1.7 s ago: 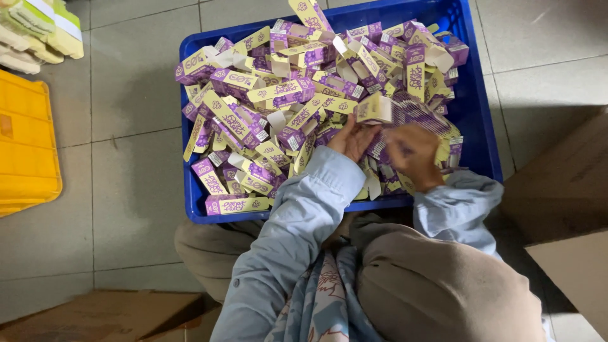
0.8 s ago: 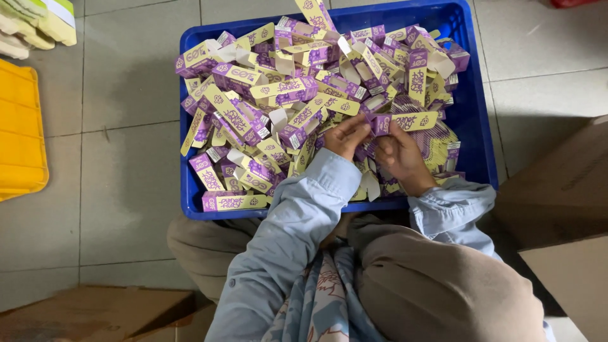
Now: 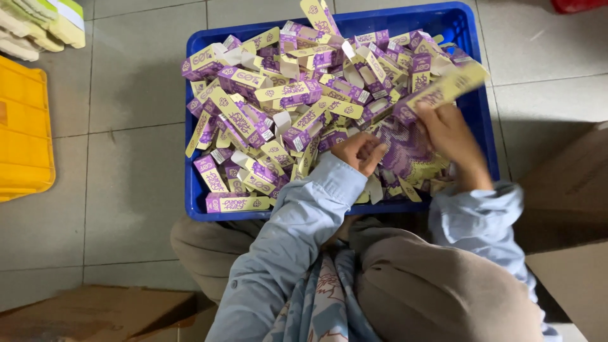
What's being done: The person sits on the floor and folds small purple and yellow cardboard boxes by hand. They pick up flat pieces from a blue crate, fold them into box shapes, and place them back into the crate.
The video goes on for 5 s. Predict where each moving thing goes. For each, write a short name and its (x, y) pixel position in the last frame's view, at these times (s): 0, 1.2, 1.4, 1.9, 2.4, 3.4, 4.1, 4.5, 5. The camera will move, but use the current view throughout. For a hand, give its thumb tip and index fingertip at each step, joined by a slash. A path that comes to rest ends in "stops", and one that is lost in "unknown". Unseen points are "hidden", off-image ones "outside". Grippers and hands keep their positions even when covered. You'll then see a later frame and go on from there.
purple and yellow cardboard box: (437, 93) (439, 76) stops
purple and yellow cardboard box: hidden hidden hidden (352, 142) (347, 147) (353, 113) (354, 133) stops
left hand: (387, 148)/(379, 144) (375, 157)/(363, 173) (357, 193)/(349, 204) (376, 155)/(369, 136) (366, 173)/(358, 145) (356, 130)/(346, 112) (358, 142)/(344, 107) (367, 151)/(347, 112) (362, 150)/(360, 121)
right hand: (416, 104)/(417, 132) (419, 133)/(428, 121) (427, 132)/(427, 128) (367, 139)/(364, 144) (338, 169)/(341, 131) (356, 122)/(366, 91) (358, 126)/(364, 101) (365, 120)/(374, 105) (368, 123)/(369, 101)

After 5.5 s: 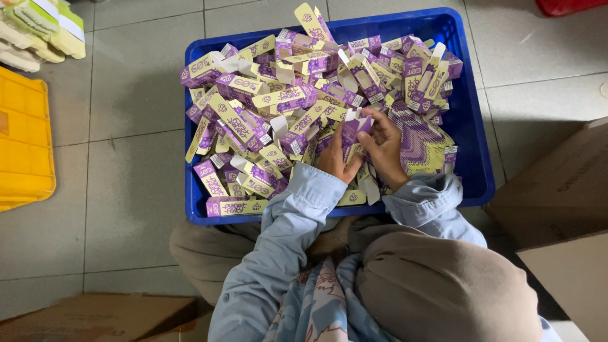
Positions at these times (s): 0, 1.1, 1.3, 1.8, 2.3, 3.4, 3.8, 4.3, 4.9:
purple and yellow cardboard box: (353, 139) (353, 147) (353, 150) (352, 153) (351, 153) (347, 151) (349, 147) (347, 149) (346, 153)
left hand: (359, 154)/(343, 121) (364, 162)/(346, 126) (362, 166)/(347, 128) (360, 168)/(352, 133) (366, 157)/(350, 134) (361, 158)/(350, 149) (360, 150)/(352, 143) (361, 151)/(350, 143) (359, 153)/(347, 144)
right hand: (355, 132)/(361, 110) (345, 148)/(360, 128) (346, 149)/(359, 132) (353, 146)/(368, 146) (355, 145)/(367, 148) (351, 158)/(352, 147) (362, 143)/(369, 137) (358, 145)/(354, 143) (353, 154)/(352, 143)

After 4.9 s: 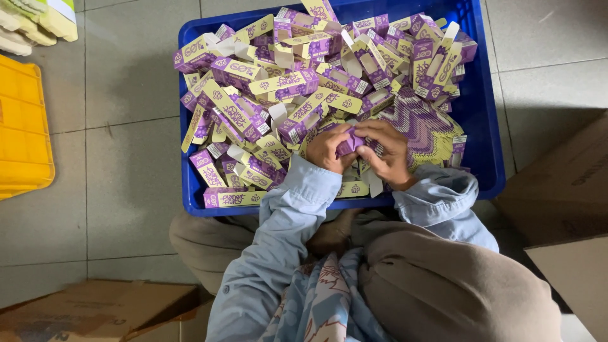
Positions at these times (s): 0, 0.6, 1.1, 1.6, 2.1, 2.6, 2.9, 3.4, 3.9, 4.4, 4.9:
purple and yellow cardboard box: (350, 143) (348, 151) (355, 153) (353, 152) (353, 149) (344, 145) (368, 139) (373, 147) (378, 153) (387, 160) (375, 113)
left hand: (364, 143)/(351, 133) (360, 151)/(353, 135) (365, 153)/(361, 139) (364, 149)/(359, 134) (362, 147)/(357, 130) (316, 111)/(340, 117) (340, 116)/(346, 119) (349, 125)/(365, 127) (357, 129)/(373, 138) (364, 133)/(378, 143) (340, 120)/(343, 113)
right hand: (358, 144)/(356, 133) (356, 154)/(353, 152) (356, 152)/(365, 136) (355, 152)/(354, 118) (356, 147)/(356, 117) (347, 192)/(351, 133) (365, 157)/(375, 128) (419, 142)/(400, 121) (373, 166)/(374, 143) (376, 169)/(379, 144) (391, 144)/(425, 106)

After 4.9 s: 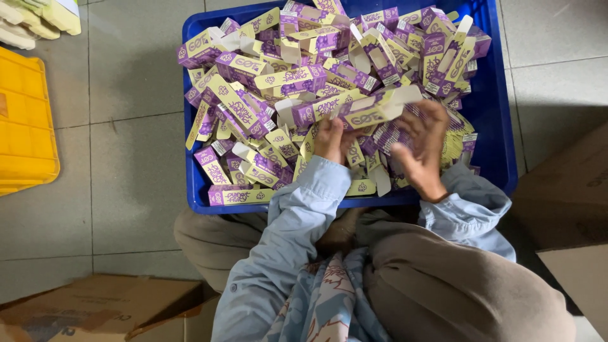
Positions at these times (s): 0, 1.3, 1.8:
purple and yellow cardboard box: (376, 108) (401, 129) (395, 132)
left hand: (340, 115)/(344, 108) (393, 156)/(386, 151) (378, 151)/(369, 143)
right hand: (391, 140)/(427, 101) (405, 131)/(423, 160) (411, 133)/(407, 151)

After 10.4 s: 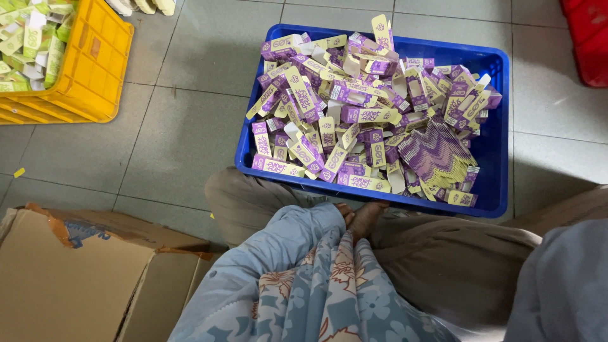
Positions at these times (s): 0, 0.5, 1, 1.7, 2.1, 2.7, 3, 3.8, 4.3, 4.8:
purple and yellow cardboard box: hidden hidden hidden hidden (409, 119) (402, 133) (408, 137) (406, 134) stops
left hand: (358, 215)/(347, 219) (357, 216)/(349, 218) (349, 218)/(345, 218) (410, 145)/(411, 141) (420, 113)/(414, 118) (414, 122)/(411, 124) (414, 136)/(409, 124) (417, 128)/(411, 132) (400, 122)/(402, 125) (405, 123)/(405, 118)

